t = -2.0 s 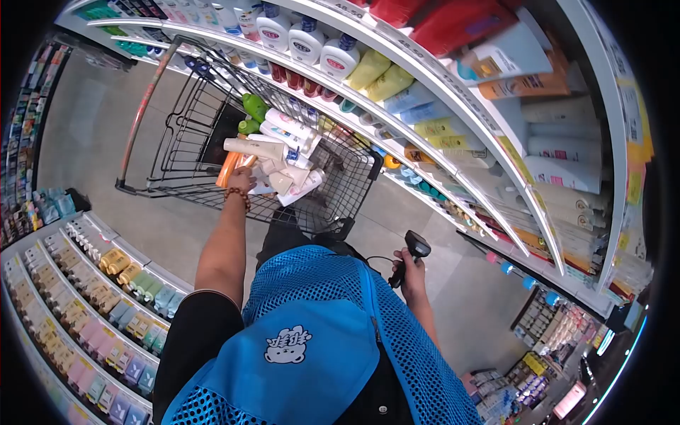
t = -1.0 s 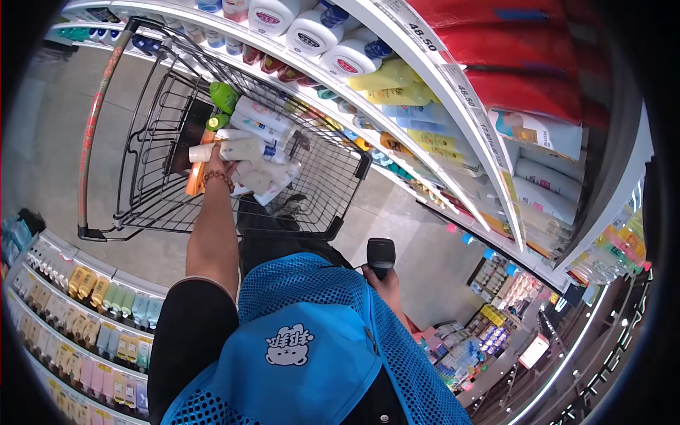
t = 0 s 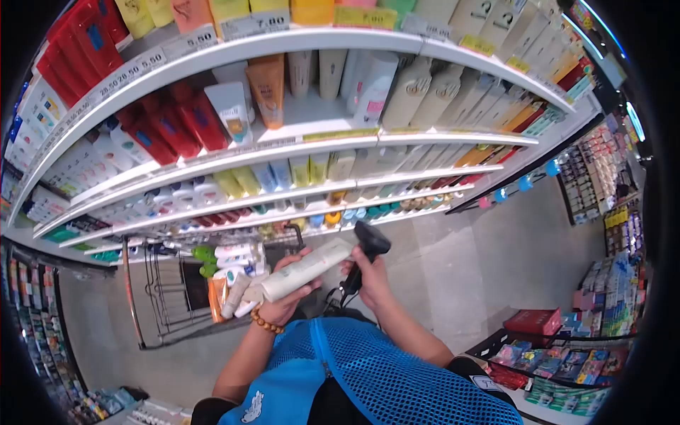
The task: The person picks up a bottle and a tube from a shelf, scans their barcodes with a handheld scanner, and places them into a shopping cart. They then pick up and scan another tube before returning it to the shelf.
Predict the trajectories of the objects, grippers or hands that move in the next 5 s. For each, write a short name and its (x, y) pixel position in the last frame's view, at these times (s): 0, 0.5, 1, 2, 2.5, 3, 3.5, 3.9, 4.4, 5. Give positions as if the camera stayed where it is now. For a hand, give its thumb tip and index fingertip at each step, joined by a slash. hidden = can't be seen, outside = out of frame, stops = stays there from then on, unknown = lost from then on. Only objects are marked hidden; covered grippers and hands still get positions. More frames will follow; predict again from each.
black handheld barcode scanner: (365, 250) (405, 243) (395, 235) (345, 291) (349, 287) (355, 266) (377, 258) (390, 262) (395, 260) (398, 270)
cream tube with pink stripe: (306, 270) (355, 276) (345, 273) (255, 212) (269, 209) (270, 221) (314, 245) (341, 225) (330, 170) (315, 90)
left hand: (310, 291)/(297, 257) (351, 300)/(342, 258) (312, 277)/(339, 269) (236, 242)/(286, 219) (250, 237)/(295, 216) (252, 238)/(295, 220) (322, 261)/(318, 220) (321, 223)/(324, 202) (324, 165)/(324, 154) (309, 79)/(308, 83)
right hand: (354, 250)/(352, 249) (393, 245)/(392, 239) (379, 240)/(379, 231) (341, 326)/(338, 312) (344, 320)/(345, 310) (331, 301)/(337, 286) (355, 284)/(356, 258) (396, 258)/(361, 253) (394, 259)/(382, 258) (393, 269)/(385, 267)

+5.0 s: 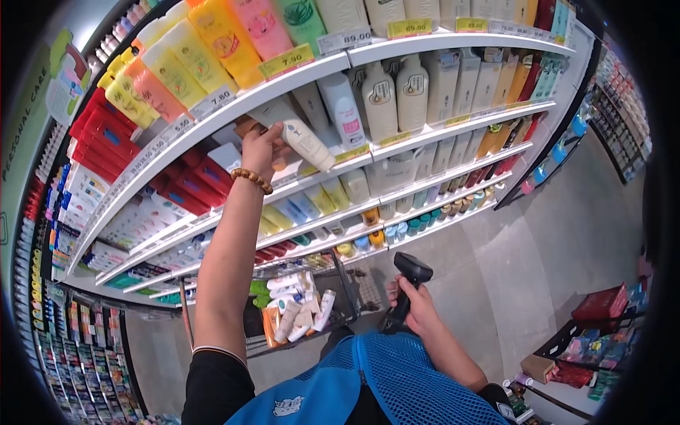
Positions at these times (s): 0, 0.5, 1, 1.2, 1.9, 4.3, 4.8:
black handheld barcode scanner: (409, 279) (419, 284) (422, 286) (424, 286) (424, 287) (423, 280) (420, 280)
cream tube with pink stripe: (292, 131) (301, 117) (308, 113) (309, 114) stops
left hand: (280, 125)/(282, 127) (294, 112)/(289, 104) (307, 110)/(302, 105) (306, 112)/(300, 108) (323, 135)/(312, 132) (289, 102)/(282, 112) (292, 107)/(298, 111)
right hand: (402, 279)/(397, 278) (412, 284)/(408, 284) (415, 287)/(411, 287) (417, 288)/(413, 289) (416, 288)/(413, 289) (416, 282)/(413, 283) (412, 282)/(411, 283)

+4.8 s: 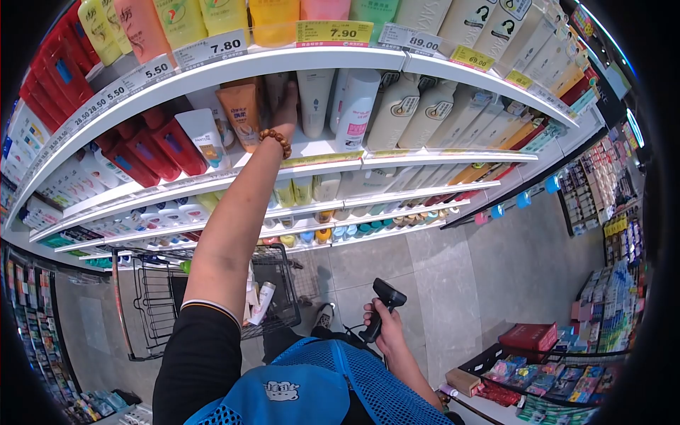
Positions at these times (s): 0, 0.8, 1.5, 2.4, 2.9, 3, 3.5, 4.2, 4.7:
black handheld barcode scanner: (385, 302) (382, 304) (383, 303) (380, 301) (362, 294) (351, 294) (323, 303) (288, 305) (313, 304)
white tube with dark lettering: (225, 307) (225, 307) (225, 307) (225, 307) (225, 307) (225, 307) (225, 302) (187, 288) (194, 286)
left hand: (290, 83)/(291, 88) (289, 85)/(292, 88) (315, 126)/(304, 116) (309, 130)/(291, 112) (221, 319)/(214, 319) (218, 321)/(211, 320) (227, 317)/(219, 308) (181, 291)/(194, 271) (178, 281)/(196, 260)
right hand: (378, 303)/(374, 302) (375, 304)/(371, 304) (375, 303)/(371, 303) (374, 302)/(369, 302) (354, 296)/(353, 297) (343, 298)/(344, 299) (315, 313)/(320, 309) (285, 326)/(291, 320) (307, 327)/(311, 319)

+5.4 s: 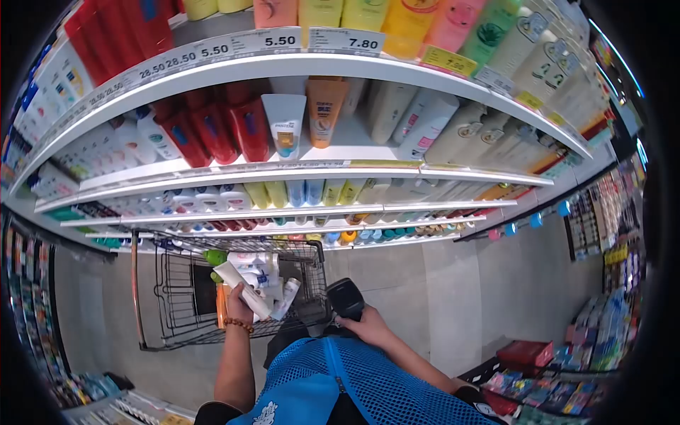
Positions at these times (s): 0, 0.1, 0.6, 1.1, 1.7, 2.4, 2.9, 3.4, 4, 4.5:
black handheld barcode scanner: (345, 300) (333, 300) (328, 316) (323, 324) (326, 323) (309, 312) (319, 299) (369, 314) (403, 315) (416, 317)
white tube with dark lettering: (242, 290) (242, 284) (218, 276) (238, 280) (228, 283) stops
cream tube with pink stripe: (266, 298) (266, 298) (266, 298) (266, 298) (261, 298) (253, 284) (232, 274) (272, 275) (319, 268) (334, 271)
left hand: (239, 284)/(244, 282) (240, 281)/(245, 278) (225, 285)/(218, 283) (234, 287)/(236, 276) (259, 309)/(258, 298) (249, 296)/(247, 282) (202, 268)/(229, 249) (239, 278)/(276, 244) (293, 275)/(331, 234) (312, 277)/(347, 238)
right hand: (338, 322)/(344, 310) (326, 323)/(332, 311) (317, 333)/(325, 331) (313, 340)/(322, 337) (314, 338)/(325, 337) (301, 328)/(309, 325) (313, 321)/(315, 312) (370, 341)/(365, 326) (405, 344)/(398, 331) (417, 347)/(409, 333)

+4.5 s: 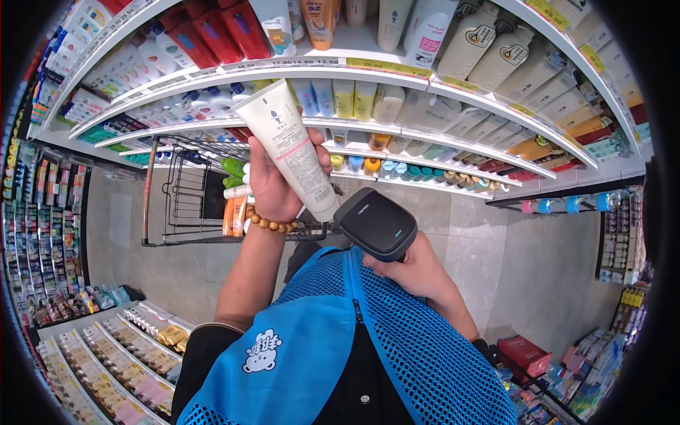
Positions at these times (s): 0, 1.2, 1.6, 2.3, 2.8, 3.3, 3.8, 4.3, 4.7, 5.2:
black handheld barcode scanner: (375, 225) (442, 195) (442, 208) (436, 209) (430, 212) (428, 216) (422, 221) (412, 224) stops
cream tube with pink stripe: (289, 149) (379, 36) (386, 13) (394, 21) (396, 22) stops
left hand: (248, 138)/(301, 110) (382, 56)/(373, 37) (388, 26)/(380, 9) (393, 32)/(381, 24) (393, 32)/(381, 25) (391, 32)/(381, 23) (375, 29)/(366, 15) (379, 41)/(378, 26) stops
right hand: (367, 266)/(364, 245) (428, 197)/(426, 193) (426, 212)/(426, 208) (420, 215)/(420, 211) (413, 219)/(414, 215) (411, 221)/(412, 217) (405, 225)/(407, 223) (394, 229)/(398, 226) stops

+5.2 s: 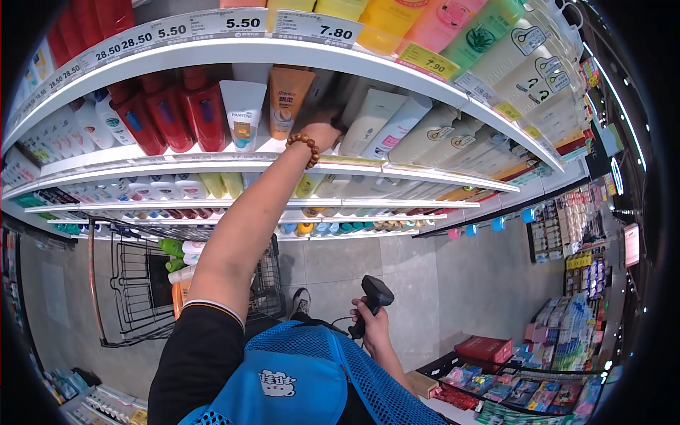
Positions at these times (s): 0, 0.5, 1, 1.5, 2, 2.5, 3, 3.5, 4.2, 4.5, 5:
left hand: (338, 131)/(336, 112) (338, 132)/(339, 112) (341, 132)/(341, 113) (339, 133)/(336, 117) (340, 102)/(340, 84) (343, 99)/(344, 87) (338, 105)/(343, 91) (337, 110)/(345, 100) stops

